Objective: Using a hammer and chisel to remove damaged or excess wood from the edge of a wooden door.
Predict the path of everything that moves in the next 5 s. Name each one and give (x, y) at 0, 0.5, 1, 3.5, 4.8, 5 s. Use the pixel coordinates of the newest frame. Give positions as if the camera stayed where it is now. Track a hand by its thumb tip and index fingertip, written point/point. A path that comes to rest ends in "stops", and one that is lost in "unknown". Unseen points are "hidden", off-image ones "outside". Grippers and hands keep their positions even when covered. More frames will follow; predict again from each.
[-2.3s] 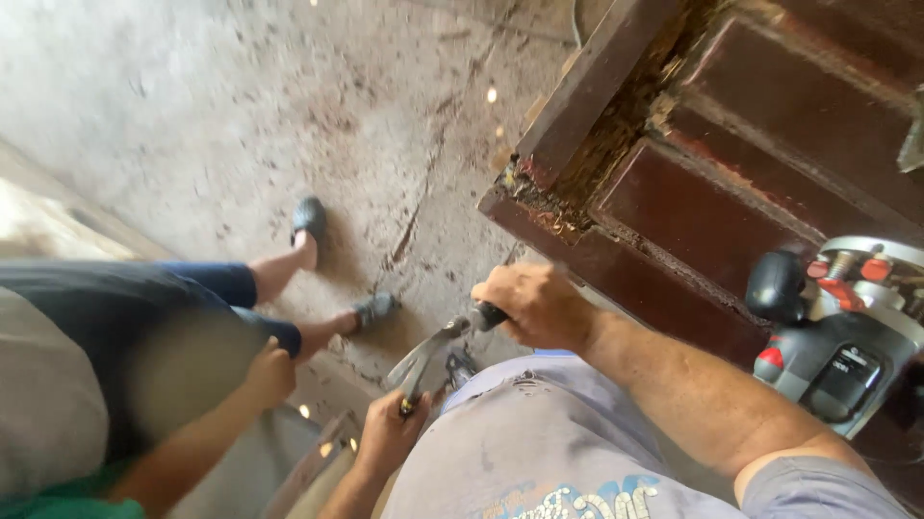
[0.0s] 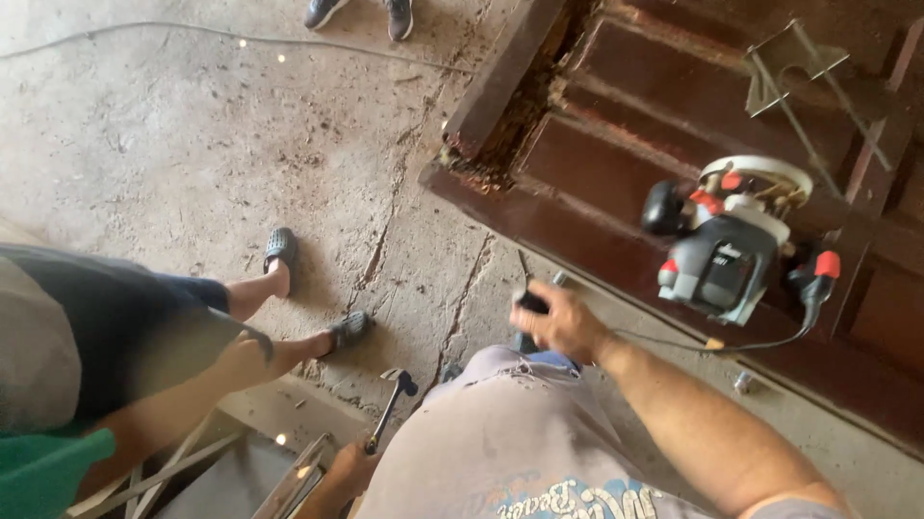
steel claw hammer: (384, 418) (369, 410) (354, 402) hidden (606, 315) (593, 322)
black-handled chisel: (530, 298) (470, 353) (504, 296) hidden (499, 221) (495, 205)
right hand: (513, 316)/(515, 314) (463, 375)/(466, 362) (481, 312)/(473, 288) unknown

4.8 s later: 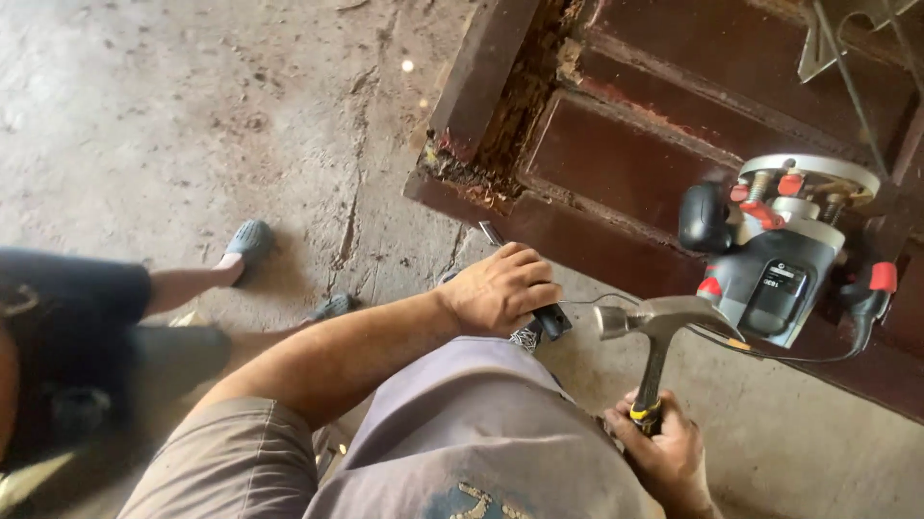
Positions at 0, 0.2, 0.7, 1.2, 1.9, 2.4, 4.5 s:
steel claw hammer: (653, 372) (640, 384) (640, 399) (589, 415) (611, 420) (560, 393) (599, 349)
black-handled chisel: (525, 280) (522, 266) (507, 253) (502, 253) (508, 263) (508, 258) (482, 333)
left hand: (536, 315)/(553, 295) (537, 293)/(549, 281) (521, 279)/(532, 271) (517, 279)/(528, 269) (524, 287)/(522, 277) (528, 284)/(524, 274) (484, 308)/(525, 311)
right hand: (613, 412)/(624, 409) (605, 400)/(621, 400) (593, 400)/(596, 401) (575, 424)/(582, 404) (579, 410)/(573, 412) (547, 383)/(561, 397) (576, 371)/(574, 360)

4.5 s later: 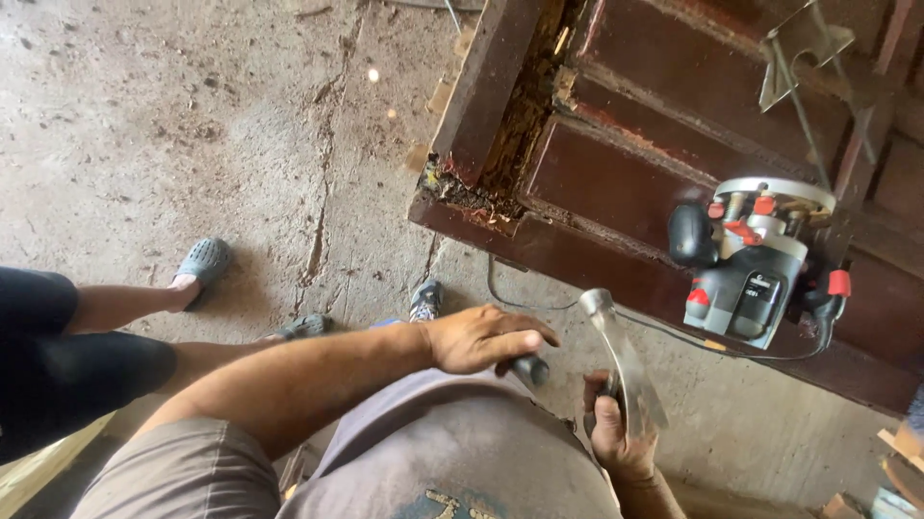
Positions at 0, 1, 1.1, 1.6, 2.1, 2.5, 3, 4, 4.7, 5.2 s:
steel claw hammer: (621, 369) (566, 414) (549, 426) (357, 471) (365, 499) (407, 481) (420, 462) (421, 431) (415, 440) (417, 428)
black-handled chisel: (525, 366) (617, 413) (605, 418) (534, 380) (447, 400) (467, 312) (469, 281) (474, 278) (473, 275) (464, 280)
left hand: (534, 344)/(559, 341) (611, 382)/(596, 387) (592, 395)/(576, 393) (376, 448)/(372, 477) (379, 503)/(391, 511) (419, 470)/(427, 477) (432, 457)/(443, 468) (434, 420)/(441, 438) (441, 452)/(440, 454) (437, 436)/(432, 423)
right hand: (603, 392)/(596, 380) (602, 440)/(597, 396) (594, 443)/(585, 410) (524, 412)/(510, 375) (455, 382)/(440, 389) (450, 334)/(441, 332) (457, 307)/(439, 309) (456, 305)/(448, 302) (449, 298)/(449, 294) (439, 295)/(436, 296)

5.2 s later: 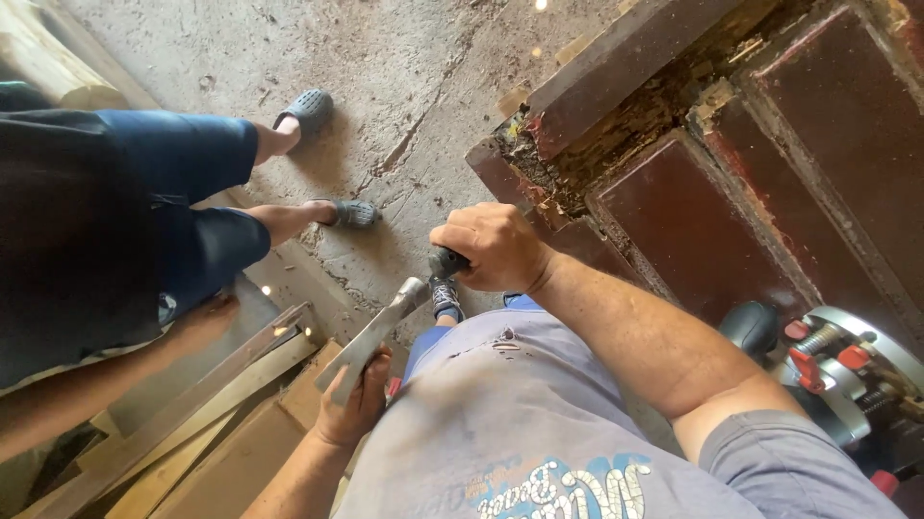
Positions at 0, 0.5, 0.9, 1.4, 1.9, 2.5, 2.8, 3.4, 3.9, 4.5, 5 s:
steel claw hammer: (368, 346) (377, 332) (372, 340) (381, 321) (380, 325) (366, 332) (369, 332) (377, 320) (365, 328) (368, 331) (358, 321)
black-handled chisel: (474, 244) (471, 237) (470, 240) (468, 233) (470, 237) (464, 242) (468, 241) (471, 232) (468, 227) (464, 231) (450, 237)
left hand: (380, 364)/(384, 350) (386, 350)/(392, 339) (390, 352)/(387, 345) (390, 342)/(397, 331) (392, 340)/(394, 338) (387, 359)/(381, 341) (387, 355)/(388, 339) (390, 342)/(396, 333) (388, 337)/(390, 339) (390, 343)/(381, 334) (377, 342)/(381, 343)
right hand: (441, 244)/(437, 243) (438, 240)/(433, 237) (434, 240)/(433, 236) (427, 241)/(427, 238) (432, 240)/(431, 238) (427, 250)/(429, 243) (436, 244)/(433, 241) (434, 238)/(433, 234) (430, 238)/(432, 235) (432, 243)/(424, 238) (420, 244)/(416, 242)

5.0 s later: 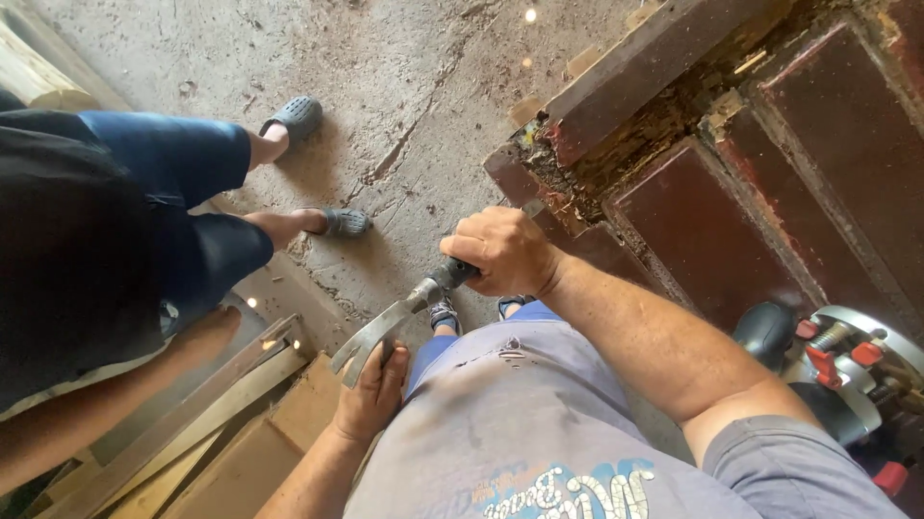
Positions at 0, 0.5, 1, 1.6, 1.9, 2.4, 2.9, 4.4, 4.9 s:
steel claw hammer: (380, 333) (383, 326) (382, 324) (385, 307) (381, 322) (396, 329) (408, 340) (418, 330) (395, 342)
black-handled chisel: (484, 245) (488, 234) (490, 230) (485, 227) (488, 256) (504, 257) (512, 255) (522, 249) (512, 262)
left hand: (401, 354)/(404, 355) (399, 347)/(405, 352) (413, 328)/(410, 342) (408, 327)/(406, 339) (402, 348)/(403, 345) (408, 354)/(413, 347) (418, 354)/(415, 362) (428, 341)/(419, 357) (412, 363)/(414, 347)
right hand: (453, 253)/(449, 250) (451, 244)/(449, 238) (457, 236)/(452, 232) (452, 235)/(449, 237) (453, 255)/(459, 257) (474, 267)/(468, 259) (477, 264)/(473, 259) (481, 255)/(479, 250) (476, 277)/(464, 261)

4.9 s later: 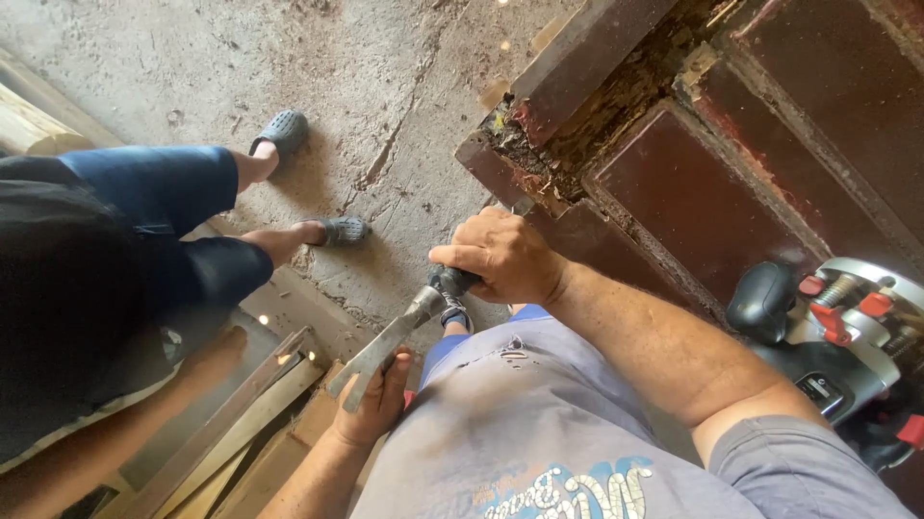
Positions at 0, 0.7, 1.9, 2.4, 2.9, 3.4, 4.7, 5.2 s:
black-handled chisel: (481, 252) (491, 246) (498, 248) (502, 255) (507, 256) (508, 250) (510, 241) (510, 240)
left hand: (403, 365)/(405, 348) (409, 364)/(405, 354) (413, 362)/(413, 360) (410, 368)/(413, 355) (414, 370)/(412, 349) (417, 364)/(419, 348) (415, 349)/(411, 361) (413, 359)/(403, 343)
right hand: (446, 271)/(432, 257) (455, 266)/(440, 245) (458, 265)/(446, 258) (466, 266)/(452, 260) (472, 267)/(457, 263) (476, 262)/(459, 254) (473, 261)/(461, 246) (474, 254)/(463, 254)

